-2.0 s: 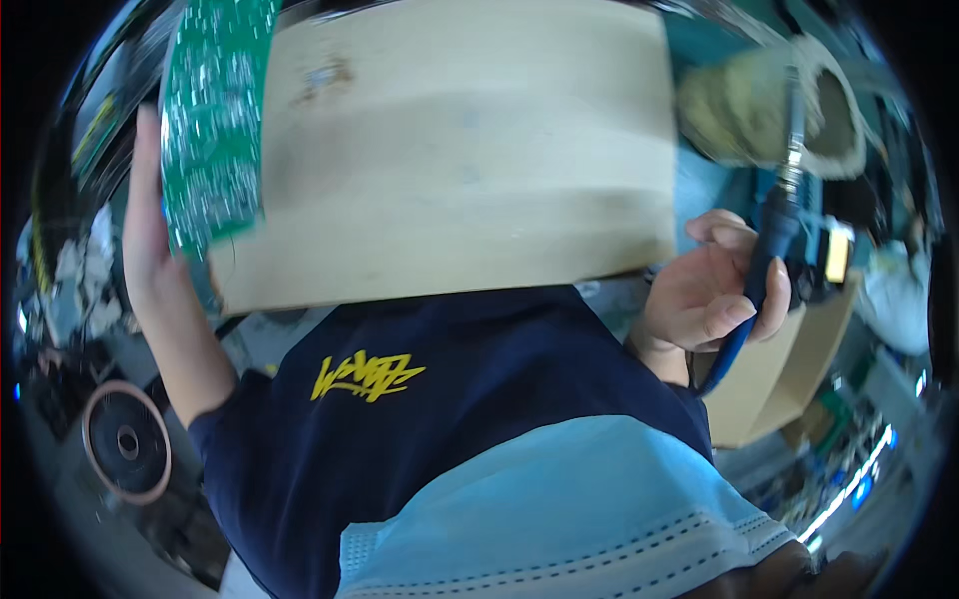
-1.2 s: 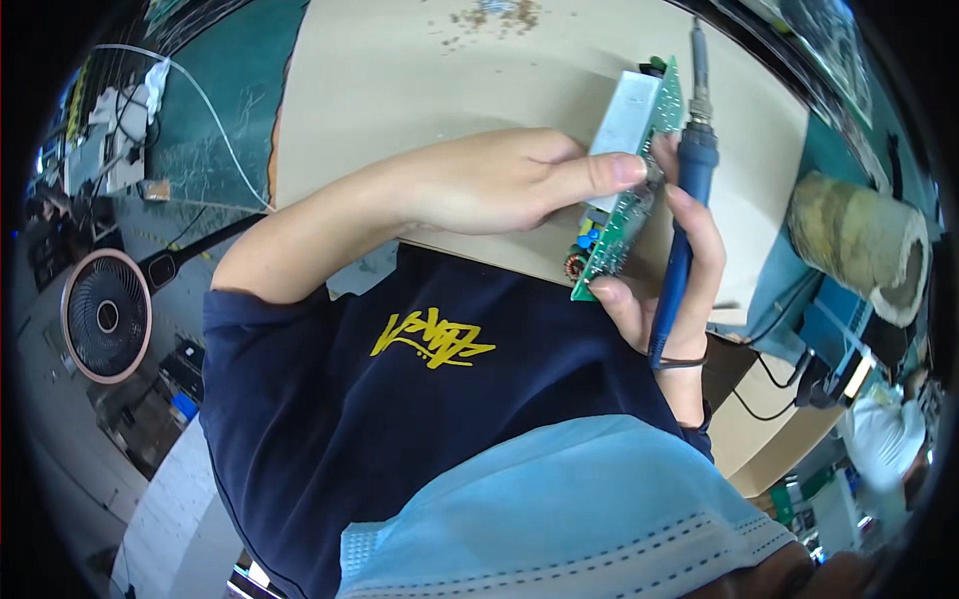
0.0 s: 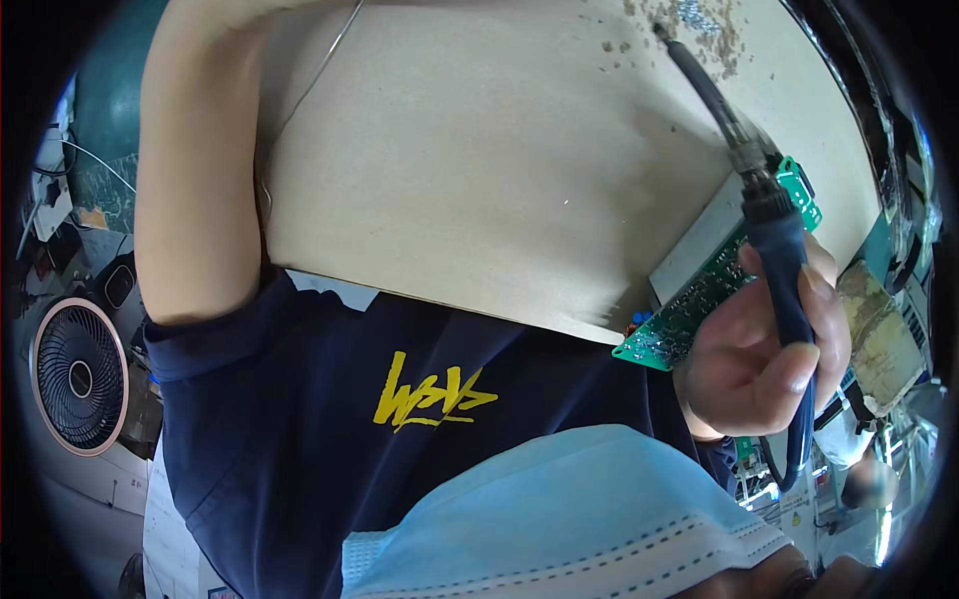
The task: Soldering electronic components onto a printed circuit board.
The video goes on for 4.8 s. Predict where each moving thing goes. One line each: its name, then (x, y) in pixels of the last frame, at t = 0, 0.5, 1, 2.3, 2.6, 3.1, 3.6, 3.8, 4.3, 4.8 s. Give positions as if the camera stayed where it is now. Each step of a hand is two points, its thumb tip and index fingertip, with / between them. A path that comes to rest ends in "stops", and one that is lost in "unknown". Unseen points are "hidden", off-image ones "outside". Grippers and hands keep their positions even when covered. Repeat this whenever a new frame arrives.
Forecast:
blue soldering iron: (775, 232) (753, 210) (750, 208) (754, 208) (747, 203) (763, 227) (796, 372) (781, 377) (758, 378) (761, 379)
green circuit board: (719, 273) (709, 276) (708, 275) (709, 275) (705, 277) (706, 279) (731, 271) (697, 228) (756, 289) (744, 264)
silver solder wire: (319, 72) (310, 94) (305, 97) (309, 104) (309, 107) (304, 117) (191, 234) (257, 265) (602, 475) (475, 384)
left hand: outside outside (554, 3)/outside outside outside outside (591, 340)/(694, 308) (594, 353)/(686, 324) (807, 272)/(816, 275) (745, 211)/(762, 220)
right hand: (799, 391)/(803, 263) (782, 360)/(773, 244) (782, 355)/(765, 236) (781, 348)/(770, 235) (779, 336)/(759, 224) (789, 372)/(790, 249) (777, 451)/(806, 406) (763, 444)/(791, 410) (740, 447)/(761, 409) (741, 448)/(764, 412)

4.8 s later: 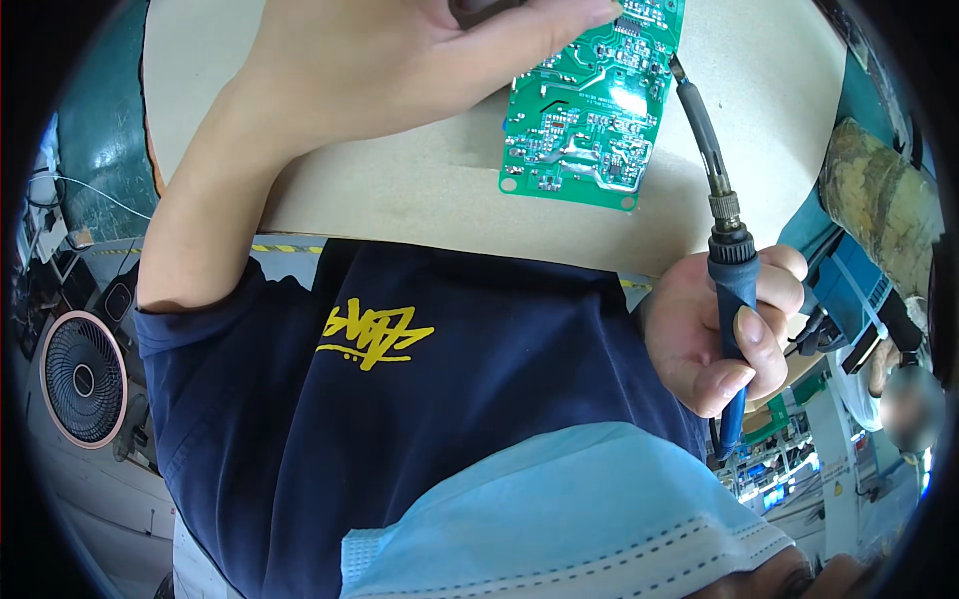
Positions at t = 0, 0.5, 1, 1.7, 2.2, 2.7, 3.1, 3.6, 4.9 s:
blue soldering iron: (733, 273) (723, 262) (724, 261) (725, 263) (725, 263) (725, 263) (735, 267) (734, 272) (757, 293)
left hand: (550, 5)/outside (563, 19)/(573, 16) (580, 30)/(592, 28) (583, 29)/(599, 36) (584, 28)/(595, 38) (575, 26)/(589, 32) (564, 22)/(588, 28) (567, 22)/(589, 19) (588, 29)/(602, 23)
right hand: (727, 392)/(747, 323) (722, 383)/(732, 304) (722, 379)/(734, 303) (722, 385)/(732, 304) (722, 385)/(733, 306) (721, 387)/(732, 308) (732, 391)/(745, 316) (730, 393)/(746, 321) (750, 419)/(774, 350)

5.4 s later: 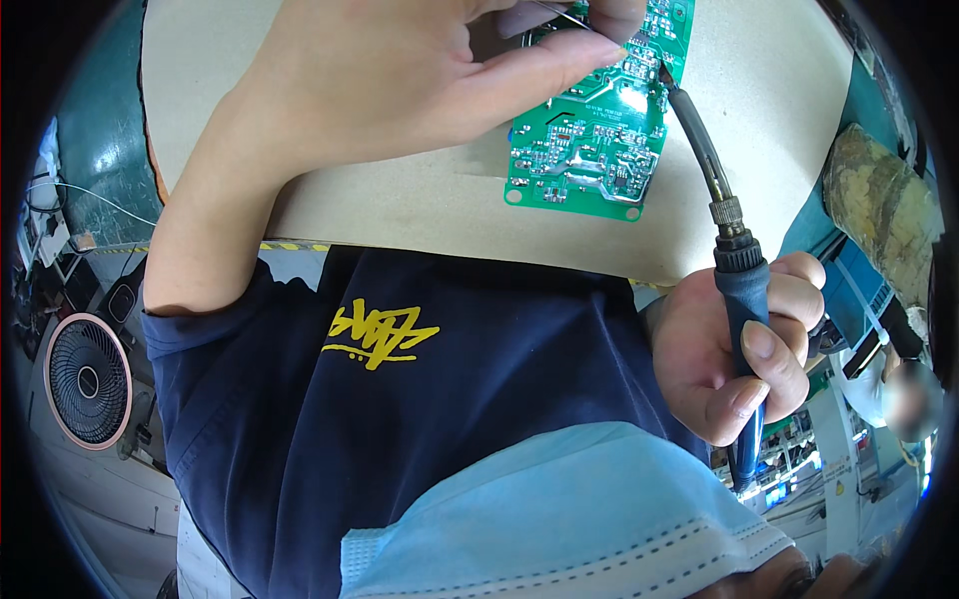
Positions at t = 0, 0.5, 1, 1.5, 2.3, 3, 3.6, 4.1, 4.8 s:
blue soldering iron: (742, 280) (764, 301) (860, 394) (768, 311) (731, 293) (715, 286) (732, 290) (736, 300) (818, 252)
silver solder wire: (120, 208) (121, 209) (130, 180) (117, 190) (117, 182) (114, 187) (119, 187) (121, 191) (120, 200)
left hand: (573, 44)/(590, 41) (577, 33)/(597, 37) (523, 24)/(552, 15) (567, 25)/(574, 27) (590, 43)/(603, 36) (588, 38)/(595, 26) (592, 43)/(607, 37) (594, 53)/(610, 47) (544, 9)/(560, 6)
right hand: (743, 399)/(753, 325) (753, 422)/(780, 359) (824, 415)/(870, 407) (745, 466)/(775, 384) (702, 472)/(725, 356) (677, 419)/(701, 359) (721, 453)/(733, 361) (723, 464)/(740, 372) (786, 398)/(837, 319)

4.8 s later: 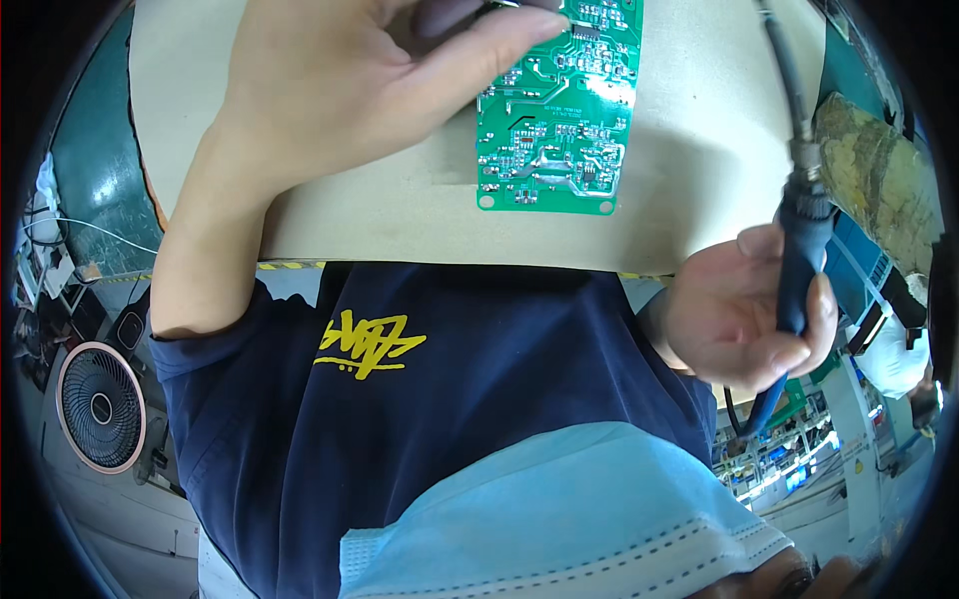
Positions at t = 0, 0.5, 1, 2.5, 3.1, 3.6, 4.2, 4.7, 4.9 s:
blue soldering iron: (805, 228) (829, 152) (843, 176) (832, 176) (820, 149) (810, 129) (810, 145) (720, 43) (711, 54)
green circuit board: (560, 72) (560, 72) (552, 96) hidden hidden hidden hidden hidden hidden
green circuit board: hidden hidden hidden hidden hidden hidden hidden (534, 125) (600, 121)
silver solder wire: (123, 240) (102, 233) (101, 262) stops
left hand: (498, 18)/(509, 13) outside (562, 87)/(447, 52) unknown
right hand: (785, 381)/(831, 296) (816, 274)/(839, 187) (829, 295)/(852, 192) (802, 275)/(821, 188) (807, 251)/(817, 170) (801, 218)/(806, 145) (785, 230)/(804, 151) (530, 219)/(691, 50) (544, 157)/(683, 65)

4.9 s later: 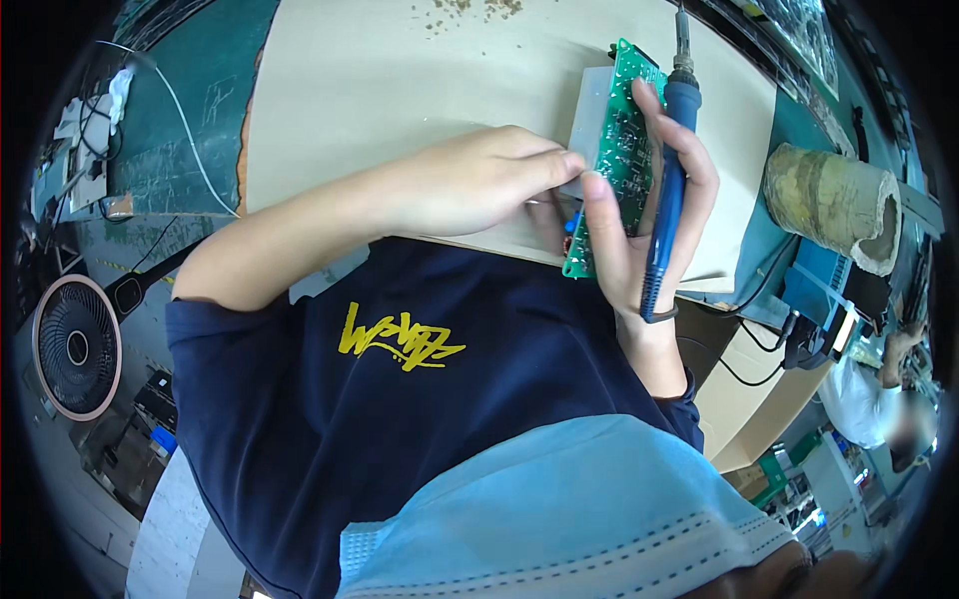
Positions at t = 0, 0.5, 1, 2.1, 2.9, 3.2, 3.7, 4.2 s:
blue soldering iron: (680, 108) (668, 110) (677, 99) (589, 19) (568, 15) (587, 19) (756, 208) (725, 242)
green circuit board: (616, 159) (597, 153) (598, 153) (586, 148) (566, 128) (569, 132) (601, 128) (616, 134)
silver solder wire: (189, 135) (189, 135) (176, 103) (199, 87) (201, 83) (197, 85) (215, 102) (254, 98)
left hand: (571, 162)/(568, 198) (513, 40)/(504, 34) outside outside outside outside (512, 131)/(523, 90) (590, 244)/(623, 206)
right hand: (582, 173)/(665, 113) (614, 180)/(646, 122) (770, 146)/(714, 106) (629, 25)/(624, 18) (593, 17)/(608, 17) (630, 37)/(620, 25) (780, 317)/(784, 222) (743, 331)/(741, 262)

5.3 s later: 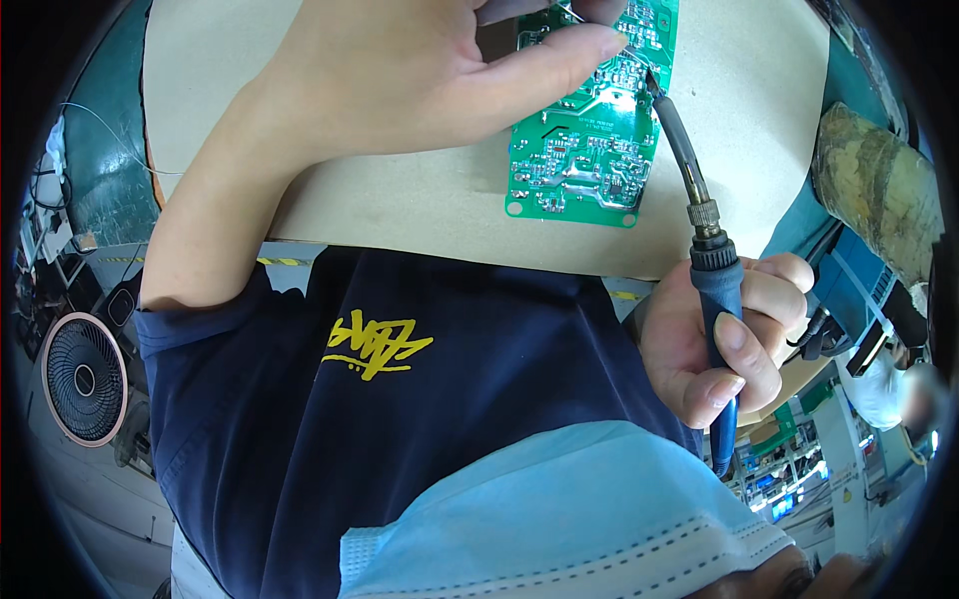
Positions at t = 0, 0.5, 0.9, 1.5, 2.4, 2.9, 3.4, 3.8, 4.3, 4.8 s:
blue soldering iron: (718, 282) (718, 279) (718, 277) (734, 282) (735, 287) (726, 280) (780, 274) (787, 173) (861, 208) (839, 188)
green circuit board: (592, 99) (592, 99) (592, 99) (592, 99) (592, 99) (592, 99) (592, 99) (580, 79) (593, 16) hidden
silver solder wire: (135, 157) (137, 153) (136, 151) (137, 147) (136, 148) (136, 152) (132, 154) (110, 152) hidden hidden
left hand: (580, 38)/(581, 27) (582, 46)/(582, 36) (580, 40)/(583, 36) (575, 46)/(582, 40) (576, 45)/(581, 39) (584, 46)/(583, 40) (569, 39)/(578, 29) outside (524, 78)/outside unknown
right hand: (717, 407)/(728, 332) (720, 406)/(729, 325) (720, 404)/(729, 324) (742, 407)/(756, 333) (744, 410)/(750, 335) (736, 406)/(738, 330) (769, 419)/(807, 337) (676, 309)/(761, 182) (827, 316)/(864, 217) (804, 294)/(834, 205)

